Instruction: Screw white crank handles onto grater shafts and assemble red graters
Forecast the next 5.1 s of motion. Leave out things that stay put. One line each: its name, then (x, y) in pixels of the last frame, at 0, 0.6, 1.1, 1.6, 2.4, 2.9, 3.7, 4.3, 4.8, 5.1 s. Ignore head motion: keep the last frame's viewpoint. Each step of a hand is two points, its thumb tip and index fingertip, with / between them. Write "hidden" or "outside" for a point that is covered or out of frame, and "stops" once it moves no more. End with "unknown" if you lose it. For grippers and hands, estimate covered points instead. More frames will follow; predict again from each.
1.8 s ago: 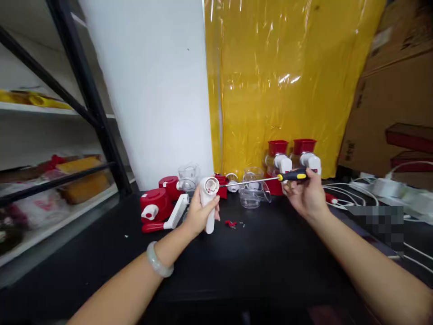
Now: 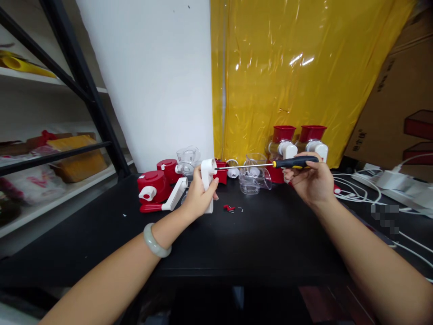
white crank handle with red grip: (208, 184) (212, 192) (212, 193) (211, 195) (208, 196) (208, 183) (206, 189) (206, 195) (204, 189) (204, 183)
black and yellow screwdriver: (269, 165) (269, 168) (268, 169) (268, 169) (265, 172) (265, 171) (265, 170) (265, 172) stops
left hand: (217, 179)/(210, 169) (221, 179)/(216, 177) (221, 178)/(216, 179) (221, 175)/(215, 180) (217, 174)/(214, 181) (216, 179)/(210, 168) (215, 173)/(211, 173) (217, 169)/(213, 179) (215, 175)/(210, 173) (214, 180)/(209, 169)
right hand: (305, 160)/(304, 158) (303, 148)/(301, 162) (296, 149)/(299, 161) (295, 150)/(298, 161) (290, 159)/(291, 164) unknown

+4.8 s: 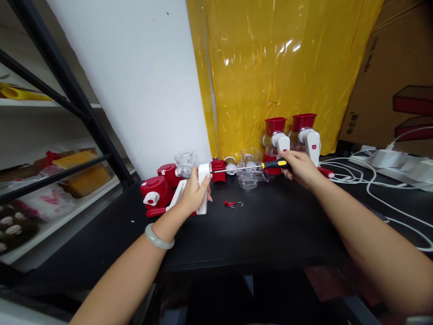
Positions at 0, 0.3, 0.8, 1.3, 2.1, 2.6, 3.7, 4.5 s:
left hand: (211, 175)/(207, 173) (211, 179)/(205, 169) (213, 174)/(209, 176) (213, 171)/(212, 182) (210, 176)/(205, 170) (212, 172)/(208, 176) (211, 176)/(206, 170) (214, 172)/(213, 186)
right hand: (278, 149)/(282, 162) (277, 150)/(285, 164) (279, 150)/(287, 164) (281, 150)/(287, 162) (274, 159)/(282, 172) (282, 155)/(287, 167) (270, 159)/(279, 176) (282, 157)/(287, 169)

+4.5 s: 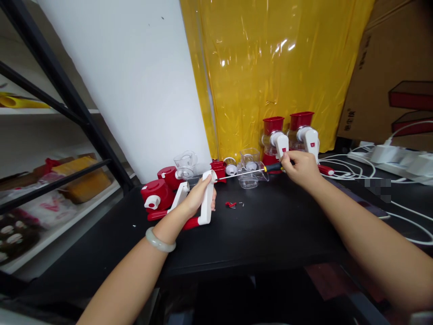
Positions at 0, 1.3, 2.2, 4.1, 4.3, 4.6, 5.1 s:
white crank handle with red grip: (207, 198) (204, 191) (202, 184) (212, 176) (212, 170) (215, 177) (214, 177)
black and yellow screwdriver: (260, 171) (258, 172) (255, 170) (261, 154) (260, 152) (262, 157) (261, 156)
left hand: (214, 173)/(213, 187) (213, 178)/(208, 177) (210, 178)/(206, 172) (220, 170)/(214, 161) (219, 163)/(214, 157) (221, 171)/(215, 163) (220, 170)/(215, 165)
right hand: (281, 156)/(287, 167) (277, 158)/(281, 170) (272, 158)/(274, 165) (275, 140)/(283, 145) (279, 135)/(286, 144) (283, 141)/(290, 149) (279, 140)/(286, 149)

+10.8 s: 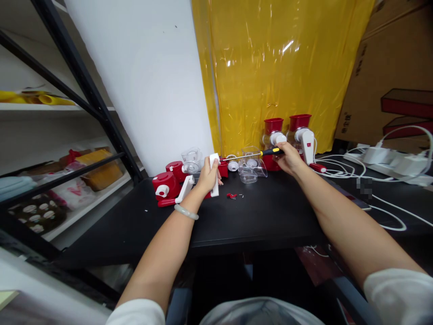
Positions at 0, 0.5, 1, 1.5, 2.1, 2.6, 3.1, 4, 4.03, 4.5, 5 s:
right hand: (275, 144)/(280, 146) (275, 140)/(278, 148) (275, 145)/(280, 145) (279, 136)/(278, 147) (272, 142)/(278, 146) (283, 137)/(280, 146) (275, 139)/(278, 146) (279, 137)/(278, 147) (278, 137)/(278, 147) (273, 143)/(278, 146) (282, 138)/(280, 147)

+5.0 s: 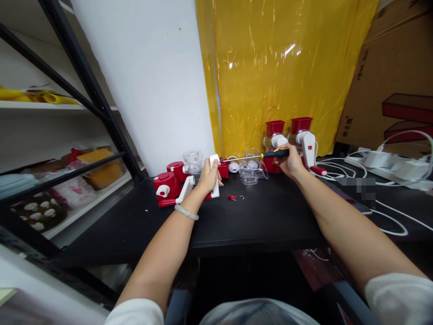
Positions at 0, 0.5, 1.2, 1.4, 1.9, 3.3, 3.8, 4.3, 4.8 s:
right hand: (283, 140)/(281, 150) (274, 143)/(278, 149) (282, 141)/(279, 148) (277, 143)/(278, 148) (281, 149)/(281, 148) (279, 142)/(278, 149) (283, 146)/(281, 146) (282, 140)/(280, 147) (283, 144)/(284, 149)

